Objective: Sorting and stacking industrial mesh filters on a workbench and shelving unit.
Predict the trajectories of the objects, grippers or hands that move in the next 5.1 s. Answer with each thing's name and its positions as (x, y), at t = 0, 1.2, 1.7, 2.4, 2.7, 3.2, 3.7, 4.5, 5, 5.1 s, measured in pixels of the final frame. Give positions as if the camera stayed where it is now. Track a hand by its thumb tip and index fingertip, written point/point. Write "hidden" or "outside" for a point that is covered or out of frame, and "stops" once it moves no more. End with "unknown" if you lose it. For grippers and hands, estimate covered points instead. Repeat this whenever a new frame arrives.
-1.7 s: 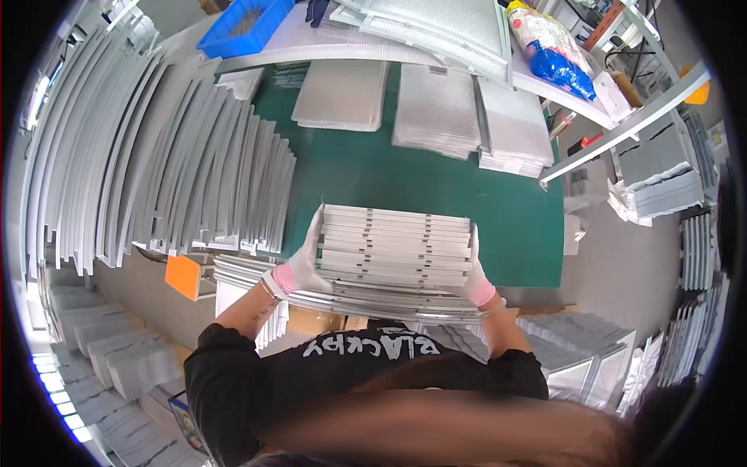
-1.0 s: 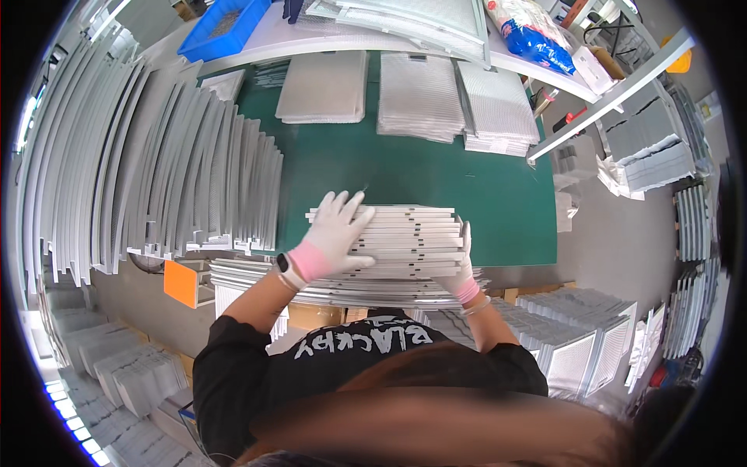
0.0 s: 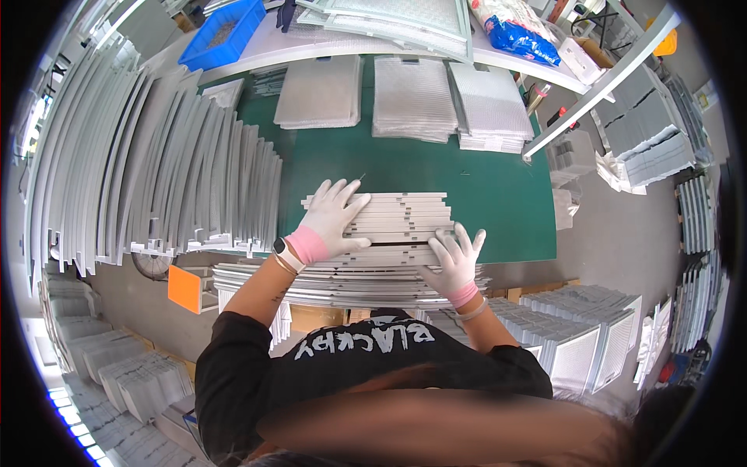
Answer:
left hand: (365, 237)/(366, 196) (333, 278)/(340, 213) (337, 255)/(314, 219) (326, 249)/(316, 215) (344, 257)/(348, 233) (346, 248)/(349, 233) (348, 245)/(354, 249) (353, 259)/(353, 256) (354, 268)/(356, 271) (353, 273)/(355, 271)
right hand: (424, 264)/(432, 242) (425, 261)/(476, 221) (426, 268)/(456, 217) (435, 270)/(461, 208) stops

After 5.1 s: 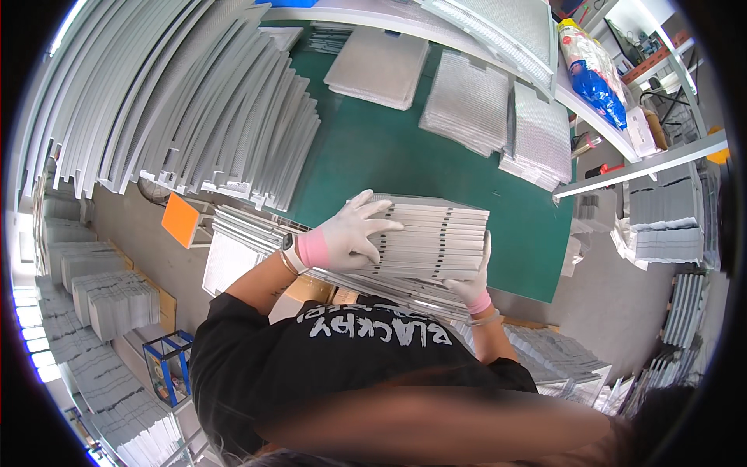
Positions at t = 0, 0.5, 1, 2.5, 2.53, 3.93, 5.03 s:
thick stack of framed mesh filters: (414, 239) (413, 234) (411, 230) (548, 235) (545, 232) (559, 245) (560, 234)
left hand: (368, 262)/(371, 261) (356, 260)/(331, 201) (357, 240)/(360, 191) (531, 217)/(528, 209) (529, 214)/(525, 207) (547, 209)/(538, 208) (240, 292)/(238, 288)
right hand: (444, 281)/(487, 230) (444, 277)/(488, 228) (454, 242)/(448, 211) (584, 231)/(581, 232) (582, 227)/(579, 227) (555, 283)/(552, 283) (313, 296)/(314, 288)

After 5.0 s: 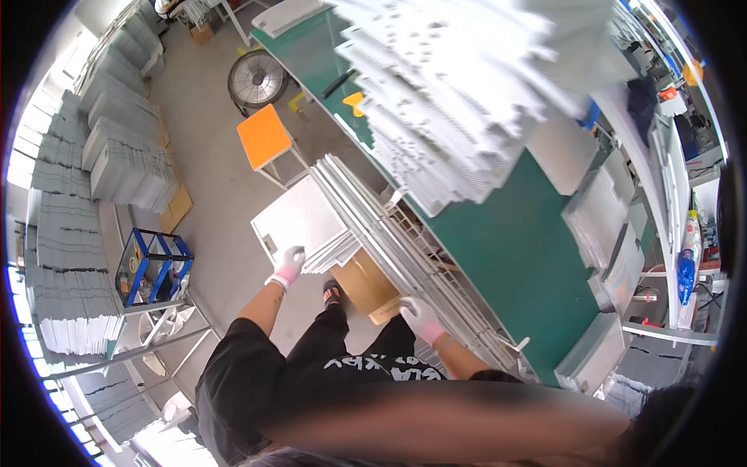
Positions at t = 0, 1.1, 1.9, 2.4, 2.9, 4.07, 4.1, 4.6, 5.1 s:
stack of framed mesh filters: (301, 224) (309, 249) (295, 275) (361, 267) (526, 270) (541, 292) (541, 293) (541, 296) (553, 300)
left hand: (309, 254)/(306, 248) (284, 243)/(284, 242) (260, 291)/(261, 282) (298, 292)/(304, 257) (480, 245)/(500, 234) (515, 257)/(528, 267) (514, 257)/(527, 267) (513, 266)/(524, 276) (542, 293)/(552, 283)
right hand: (403, 310)/(403, 301) (337, 261)/(349, 264) (325, 288)/(343, 277) (381, 320)/(397, 295) (526, 301)/(539, 287) (538, 319)/(576, 304) (538, 319)/(576, 305) (536, 319)/(574, 305) (545, 320)/(583, 325)

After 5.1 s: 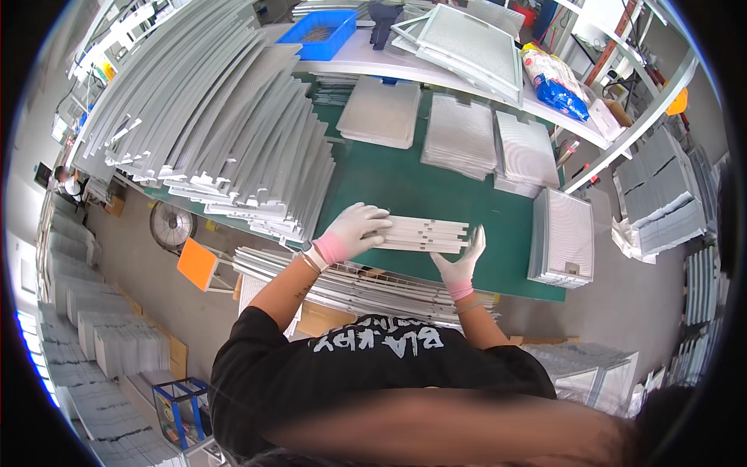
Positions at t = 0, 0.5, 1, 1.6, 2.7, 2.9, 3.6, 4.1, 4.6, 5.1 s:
stack of framed mesh filters: (411, 233) (408, 229) (405, 230) (404, 229) (408, 223) (404, 224) (403, 219) (405, 218) (402, 222) (404, 225)
left hand: (381, 239)/(386, 225) (378, 227)/(388, 214) (381, 225)/(394, 217) (384, 228)/(391, 224) (362, 219)/(362, 181) (356, 223)/(339, 178) (338, 237)/(334, 198) (369, 234)/(346, 191) (350, 225)/(352, 202) (355, 223)/(346, 197)
right hand: (433, 252)/(474, 227) (442, 253)/(452, 242) (438, 259)/(448, 244) (439, 260)/(449, 244) (442, 251)/(478, 221) (439, 251)/(483, 209) (439, 236)/(465, 197) (443, 240)/(462, 197) (453, 220)/(461, 195) (451, 240)/(470, 197)

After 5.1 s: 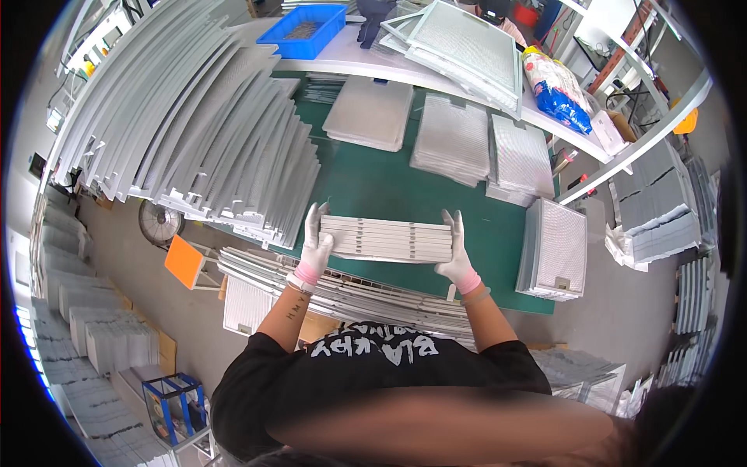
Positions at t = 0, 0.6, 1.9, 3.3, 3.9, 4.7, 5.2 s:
stack of framed mesh filters: (385, 239) (385, 245) (389, 239) (410, 217) (565, 249) (566, 248) (573, 252)
left hand: (334, 235)/(326, 208) (344, 255)/(348, 228) (353, 250)/(351, 225) (356, 214)/(362, 214) (545, 228)/(543, 229) (550, 227)/(533, 220) (529, 247)/(523, 237)
right hand: (434, 256)/(457, 210) (421, 265)/(434, 227) (419, 259)/(439, 223) (471, 281)/(458, 260) (576, 298)/(572, 291) (577, 285)/(572, 284) (581, 290)/(575, 302)

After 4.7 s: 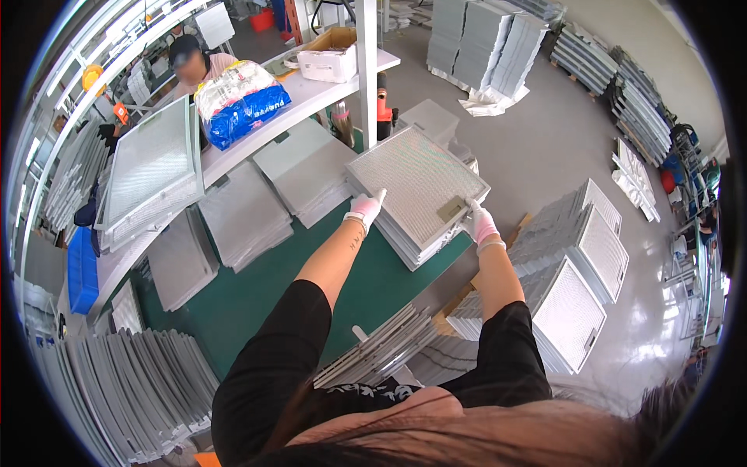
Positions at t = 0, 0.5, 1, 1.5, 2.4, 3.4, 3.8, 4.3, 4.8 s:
stack of framed mesh filters: hidden hidden (275, 460) (275, 460) (288, 458) (312, 462) outside (251, 420) (250, 367)
left hand: (385, 187)/(370, 195) (382, 228)/(372, 223) (312, 436)/(316, 434) outside (308, 466)/(309, 460) outside outside (267, 436)/(253, 424) (258, 403)/(219, 376)
right hand: (467, 198)/(463, 199) (474, 199)/(482, 209) (427, 256)/(425, 253) (320, 435)/(322, 421) (314, 424)/(318, 421) (340, 433)/(343, 431) outside/(306, 464) (310, 396)/(288, 383) (314, 345)/(287, 296)

